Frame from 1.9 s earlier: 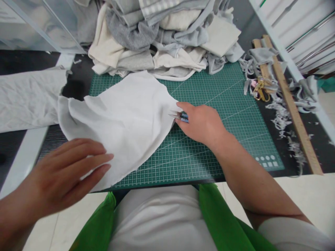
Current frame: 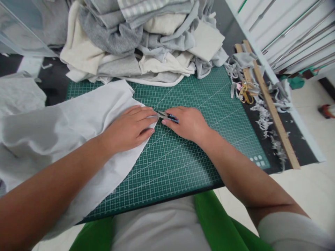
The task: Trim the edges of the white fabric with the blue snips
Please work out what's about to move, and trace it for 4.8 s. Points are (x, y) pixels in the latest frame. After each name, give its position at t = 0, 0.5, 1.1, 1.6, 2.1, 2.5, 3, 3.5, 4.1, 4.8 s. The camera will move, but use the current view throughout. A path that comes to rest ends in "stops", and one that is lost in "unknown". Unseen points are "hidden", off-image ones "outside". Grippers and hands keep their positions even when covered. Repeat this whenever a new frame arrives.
white fabric piece: (73, 143) (72, 144) (70, 137) (71, 136) (72, 134) (70, 136) (68, 138) (68, 140) (68, 142) (70, 142)

